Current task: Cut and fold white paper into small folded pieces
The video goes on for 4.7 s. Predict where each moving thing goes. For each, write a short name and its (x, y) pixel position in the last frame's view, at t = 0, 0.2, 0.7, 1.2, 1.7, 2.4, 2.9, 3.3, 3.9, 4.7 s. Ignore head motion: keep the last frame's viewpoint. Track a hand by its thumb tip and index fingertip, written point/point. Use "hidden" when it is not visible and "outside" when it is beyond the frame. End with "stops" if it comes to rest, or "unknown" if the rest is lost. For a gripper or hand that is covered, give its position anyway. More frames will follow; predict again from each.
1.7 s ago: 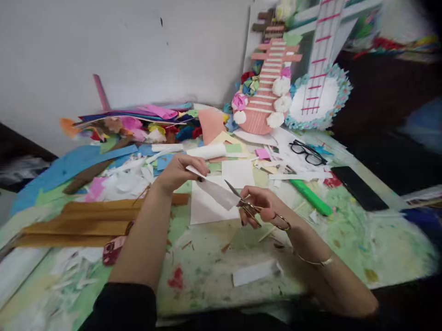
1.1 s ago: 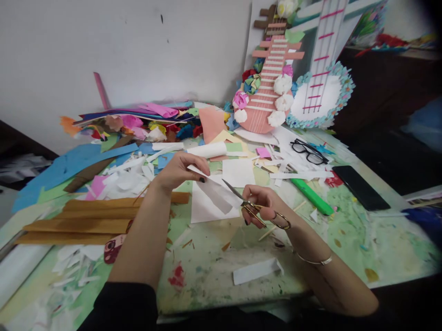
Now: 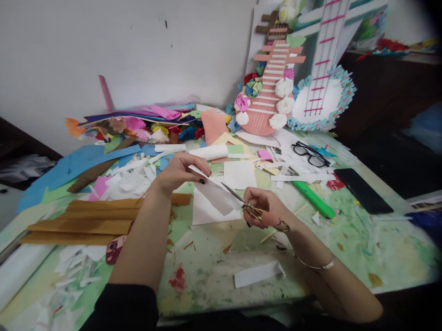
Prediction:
thin white paper sheet: (218, 196) (219, 195) (220, 196) (220, 195) (221, 197) (221, 199) (221, 198) (224, 200) (222, 200) (225, 202)
left hand: (206, 181)/(206, 175) (208, 182)/(209, 176) (209, 184)/(211, 176) (211, 190)/(221, 172) (216, 192)/(223, 178) (216, 192)/(222, 179) (209, 188)/(211, 183) (212, 191)/(216, 184) (212, 191)/(214, 186) (217, 192)/(221, 187)
right hand: (265, 221)/(248, 208) (269, 222)/(248, 208) (269, 221)/(248, 208) (263, 223)/(247, 206) (268, 223)/(246, 208) (261, 222)/(245, 209) (249, 227)/(246, 208) (260, 227)/(245, 207) (259, 223)/(244, 210) (252, 225)/(244, 208)

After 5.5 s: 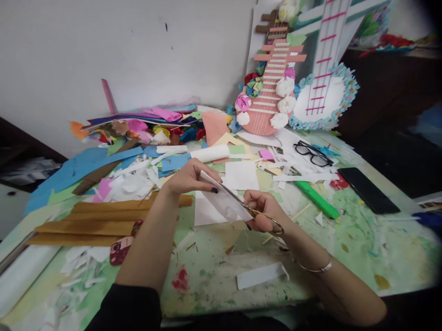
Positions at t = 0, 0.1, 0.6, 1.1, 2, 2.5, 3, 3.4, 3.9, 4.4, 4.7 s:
left hand: (216, 192)/(218, 186) (214, 192)/(218, 185) (220, 192)/(223, 188) (220, 193)/(223, 190) (221, 188)/(221, 189) (223, 192)/(226, 190) (223, 192)/(224, 191) (228, 194)/(226, 195) (229, 194)/(230, 193) stops

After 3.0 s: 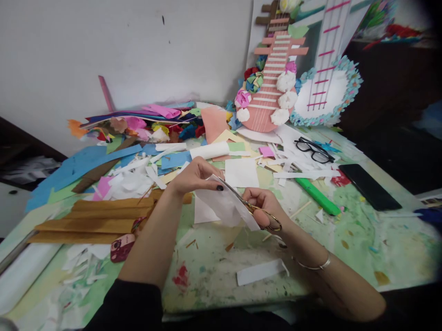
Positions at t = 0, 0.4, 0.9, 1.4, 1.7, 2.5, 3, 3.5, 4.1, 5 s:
gold-handled scissors: (249, 205) (251, 205) (249, 204) (250, 204) (252, 202) (283, 174) (295, 187) stops
thin white paper sheet: (225, 204) (226, 204) (226, 205) (227, 207) (227, 207) (223, 206) (240, 205) (234, 220) (231, 192) (240, 175)
left hand: (222, 190)/(223, 188) (227, 192)/(226, 192) (228, 191)/(229, 191) (231, 192)/(232, 191) (230, 191)/(229, 190) (223, 186)/(221, 183) (235, 187)/(240, 182) (218, 201)/(219, 198) (233, 173)/(233, 170) (254, 161)/(256, 161)
right hand: (257, 220)/(245, 207) (262, 218)/(246, 205) (256, 219)/(245, 204) (259, 216)/(246, 204) (257, 212)/(248, 201) (281, 179)/(281, 182) (247, 187)/(244, 188) (245, 196)/(244, 188) (249, 186)/(246, 186) (299, 176)/(294, 174)

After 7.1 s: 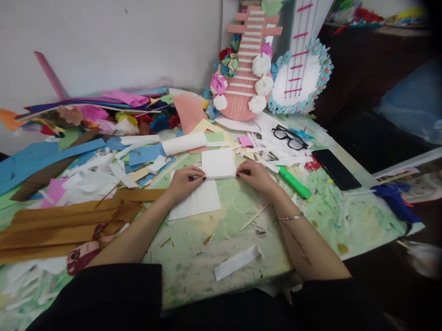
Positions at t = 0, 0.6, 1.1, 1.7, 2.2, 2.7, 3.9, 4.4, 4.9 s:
thin white paper sheet: (219, 165) (219, 164) (219, 165) (218, 168) (223, 163) (208, 177) stops
left hand: (204, 178)/(206, 178) (204, 178)/(206, 179) (205, 179)/(206, 180) (221, 155)/(220, 153) (223, 150)/(217, 153) (208, 159)/(204, 162) (200, 197)/(201, 196) (199, 198)/(202, 196) (195, 195)/(199, 192)
right hand: (241, 176)/(237, 176) (241, 176)/(238, 177) (240, 177)/(237, 177) (239, 174)/(237, 172) (232, 166)/(233, 168) (224, 183)/(225, 174) (229, 190)/(223, 188) stops

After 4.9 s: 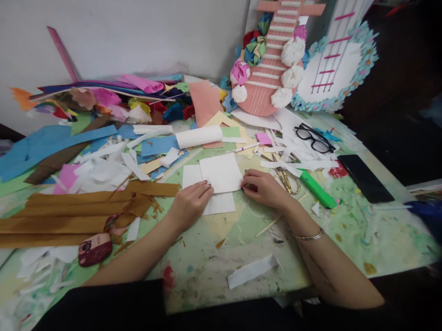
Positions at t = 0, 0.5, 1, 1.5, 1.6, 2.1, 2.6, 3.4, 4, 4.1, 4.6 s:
thin white paper sheet: (221, 174) (221, 173) (221, 173) (221, 174) (222, 174) (222, 175) (221, 175) (221, 173) (221, 174) (221, 173) (227, 200)
left hand: (209, 194)/(214, 191) (208, 192)/(210, 194) (207, 191)/(209, 192) (207, 192)/(206, 194) (207, 192)/(205, 194) (206, 194)/(205, 194) (211, 197)/(211, 187) (208, 191)/(213, 190) (206, 187)/(206, 190) (206, 187)/(206, 190) (218, 226)/(220, 232)
right hand: (247, 189)/(242, 190) (248, 187)/(243, 188) (244, 187)/(242, 186) (244, 185)/(244, 186) (244, 185)/(245, 186) (246, 187)/(244, 186) (242, 192)/(242, 186) (243, 193)/(238, 186) (242, 181)/(243, 183) (241, 181)/(242, 183) (253, 209)/(254, 209)

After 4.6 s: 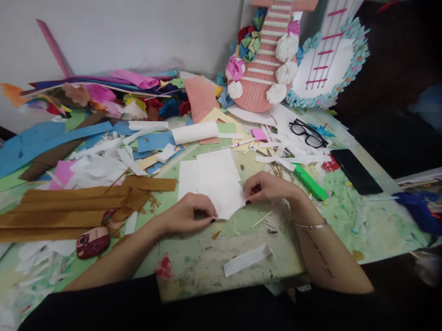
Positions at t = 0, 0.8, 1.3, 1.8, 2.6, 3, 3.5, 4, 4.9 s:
left hand: (214, 218)/(216, 223) (207, 217)/(206, 221) (207, 217)/(205, 220) (209, 219)/(229, 214) (207, 228)/(199, 231) (212, 227)/(210, 227) (225, 220)/(233, 210) (230, 216)/(227, 213) (224, 200)/(227, 200)
right hand: (248, 201)/(249, 202) (247, 200)/(251, 203) (247, 201)/(250, 201) (247, 201)/(251, 200) (249, 201)/(253, 199) (249, 200)/(251, 198) (249, 199)/(242, 207) (245, 210)/(241, 207) (245, 197)/(242, 197)

